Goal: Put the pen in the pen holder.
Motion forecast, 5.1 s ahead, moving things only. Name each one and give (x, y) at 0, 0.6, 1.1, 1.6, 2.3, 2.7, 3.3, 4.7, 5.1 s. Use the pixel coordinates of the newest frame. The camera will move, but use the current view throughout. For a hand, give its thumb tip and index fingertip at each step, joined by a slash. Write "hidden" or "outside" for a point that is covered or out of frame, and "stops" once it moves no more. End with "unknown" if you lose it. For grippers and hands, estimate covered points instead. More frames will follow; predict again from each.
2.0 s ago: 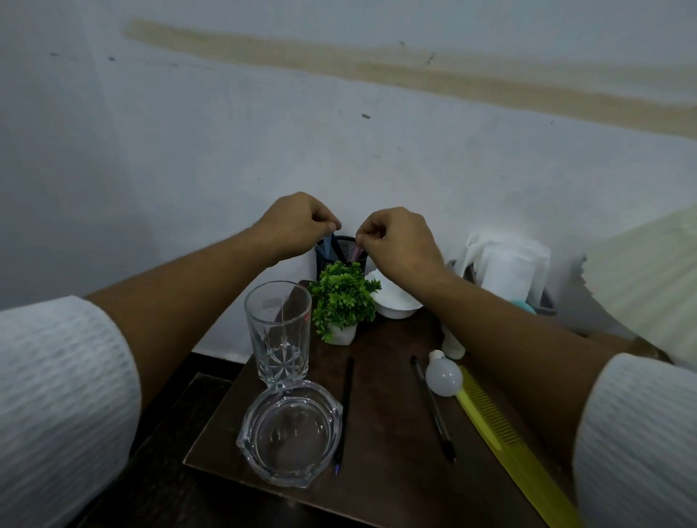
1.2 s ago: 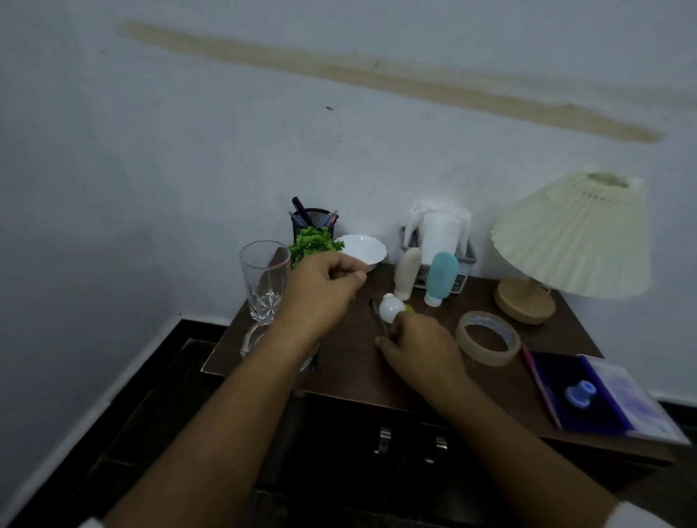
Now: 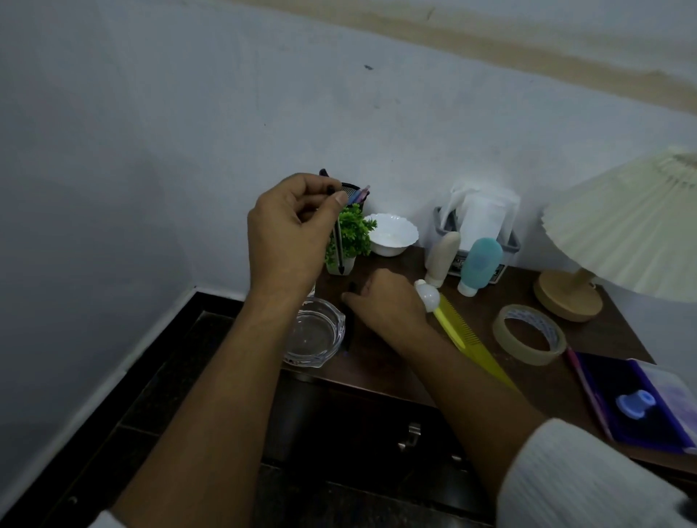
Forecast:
clear pen with black cap: (338, 242) (366, 226) (347, 158) (334, 190) hidden hidden hidden hidden hidden
black pen: (350, 321) (409, 243) (407, 181) (359, 194) hidden hidden hidden hidden hidden
pink pen: (589, 393) (589, 393) (589, 393) (589, 393) (589, 393) (589, 393) (592, 393) (599, 392) (599, 409)
left hand: (339, 193)/(336, 187) (364, 180)/(366, 172) (348, 102)/(349, 99) (340, 154)/(341, 157) (369, 163)/(368, 152) (513, 303)/(514, 297) (557, 365)/(565, 355) (605, 408)/(603, 364) (613, 405)/(617, 385)
right hand: (348, 294)/(370, 304) (417, 224)/(422, 197) (435, 149)/(429, 128) (370, 163)/(361, 161) (429, 198)/(416, 184) (555, 324)/(544, 323) (590, 373)/(597, 378) (649, 365)/(646, 370) (652, 359)/(653, 366)

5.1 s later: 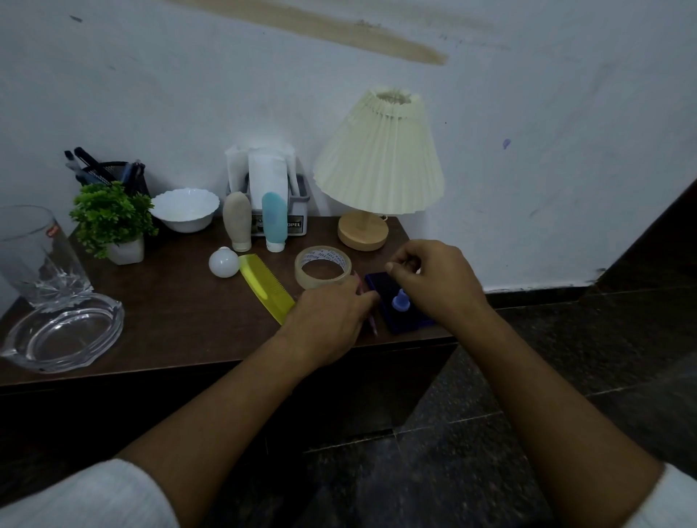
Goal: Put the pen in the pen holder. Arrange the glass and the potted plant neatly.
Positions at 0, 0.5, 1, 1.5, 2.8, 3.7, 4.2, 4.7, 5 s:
pink pen: (369, 314) (348, 291) (266, 274) (216, 281) (104, 173) (114, 170) stops
clear drinking glass: (38, 259) (38, 259) (38, 259) (38, 259) (38, 259) (28, 258) (10, 238) (22, 301) (22, 294)
left hand: (373, 307)/(380, 290) (338, 298)/(337, 290) (263, 260)/(253, 249) (207, 239)/(211, 236) outside outside outside outside outside/(3, 268)
right hand: (391, 262)/(392, 267) (371, 263)/(374, 265) (291, 291)/(285, 289) (207, 265)/(206, 264) (125, 161)/(116, 163) (5, 279)/(44, 239) outside/(20, 215) outside/(31, 273) (75, 318)/(85, 270)

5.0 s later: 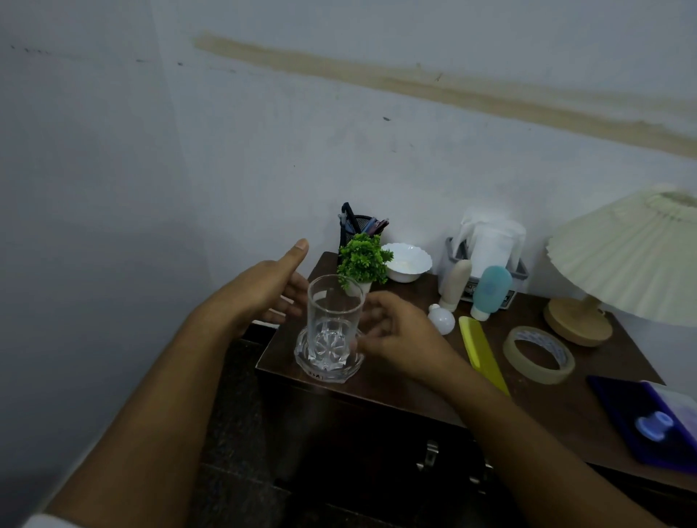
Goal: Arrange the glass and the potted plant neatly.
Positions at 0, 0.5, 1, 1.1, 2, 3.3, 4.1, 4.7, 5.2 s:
small potted plant: (363, 263) (364, 262) (414, 236) (424, 225) (415, 229) (413, 246) stops
yellow comb: (482, 355) (482, 355) (482, 355) (482, 355) (482, 355) (482, 355) (482, 355) (482, 355) (513, 369)
left hand: (307, 240)/(314, 290) (347, 222)/(344, 263) (392, 177)/(392, 237) (409, 166)/(403, 226) (392, 201)/(406, 225) (384, 234)/(406, 246) (411, 246)/(426, 263) (454, 353)/(448, 338) (446, 342)/(441, 315)
right hand: (349, 342)/(357, 304) (363, 289)/(368, 275) (396, 268)/(403, 244) (407, 257)/(411, 238) (413, 253)/(403, 244) (416, 280)/(413, 257) (423, 283)/(419, 269) (510, 377)/(501, 362) (487, 397)/(482, 378)

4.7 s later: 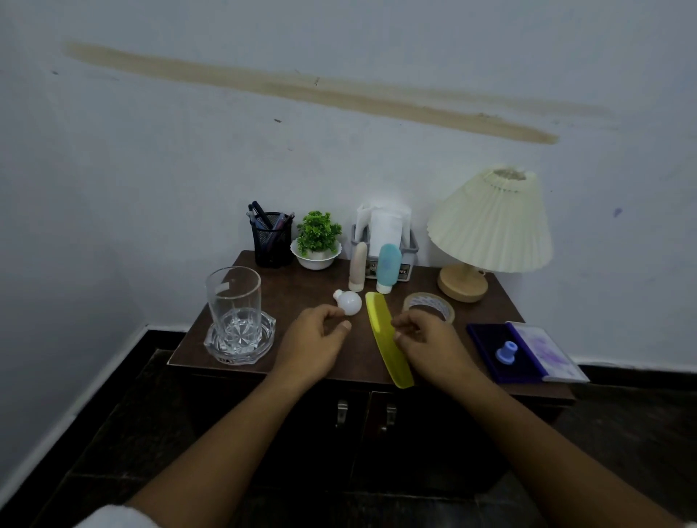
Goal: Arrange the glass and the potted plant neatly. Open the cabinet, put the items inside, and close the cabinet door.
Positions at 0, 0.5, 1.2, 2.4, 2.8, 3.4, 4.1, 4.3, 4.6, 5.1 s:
yellow comb: (388, 340) (379, 323) stops
dark wooden cabinet door: (310, 435) (310, 435) (310, 435) (310, 435) (310, 435) (258, 419) (262, 469) (253, 484) (230, 510) outside
left hand: (348, 322)/(345, 310) (348, 315)/(344, 293) (365, 328)/(355, 313) (418, 382)/(406, 352) (376, 380)/(372, 376) (342, 425)/(341, 410) (289, 493)/(305, 486) (261, 525)/(286, 508) outside outside
right hand: (395, 334)/(390, 324) (379, 354)/(378, 340) (414, 334)/(415, 319) (429, 354)/(424, 317) (408, 385)/(400, 387) (356, 442)/(358, 406) (325, 477)/(328, 480) (310, 497)/(308, 505) outside outside

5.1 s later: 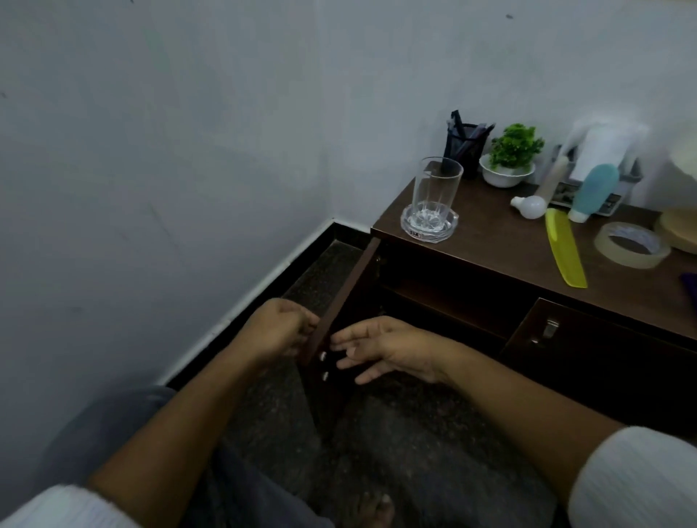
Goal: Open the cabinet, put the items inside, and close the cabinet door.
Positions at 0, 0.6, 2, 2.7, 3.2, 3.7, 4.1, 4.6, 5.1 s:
dark wooden cabinet door: (343, 332) (353, 278) stops
dark wooden cabinet door: (615, 381) (615, 381) (683, 427) outside outside outside stops
small blue stamp: outside outside outside outside outside outside outside outside (679, 284)
left hand: (301, 324)/(319, 329) (300, 275)/(321, 260) (559, 370)/(581, 394) outside outside outside outside outside (696, 289)/(682, 285)
right hand: (351, 357)/(334, 342) (336, 333)/(325, 306) (595, 445)/(579, 433) outside outside outside outside outside outside

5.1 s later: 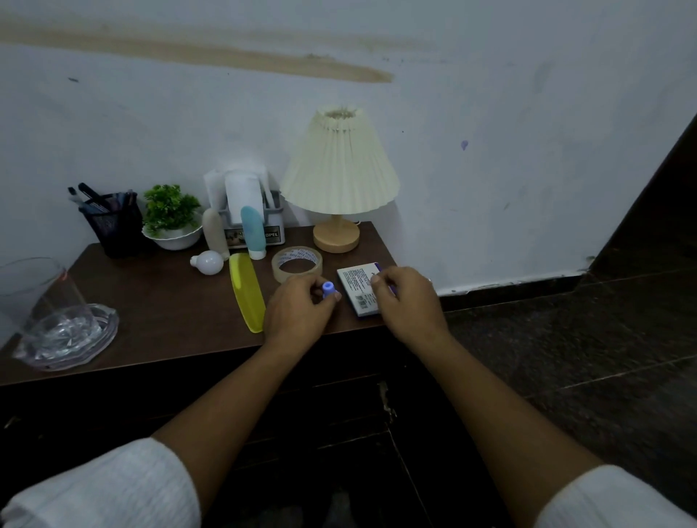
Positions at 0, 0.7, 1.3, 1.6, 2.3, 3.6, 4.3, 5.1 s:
small blue stamp: (328, 290) (329, 333) (303, 383) (311, 374) (318, 367) (345, 358) (336, 360) (322, 364)
purple ink pad with lid: (363, 290) (359, 319) (350, 387) (343, 375) (350, 357) (367, 351) stops
left hand: (337, 290)/(330, 289) (336, 336)/(331, 330) (310, 388)/(304, 384) (316, 375)/(313, 371) (322, 367)/(316, 358) (345, 358)/(338, 352) (300, 401)/(293, 393) (270, 346)/(263, 297)
right hand: (373, 278)/(375, 283) (346, 350)/(375, 322) (341, 422)/(370, 410) (336, 401)/(358, 376) (342, 385)/(359, 366) (359, 411)/(365, 362) (311, 395)/(325, 387) (288, 294)/(302, 270)

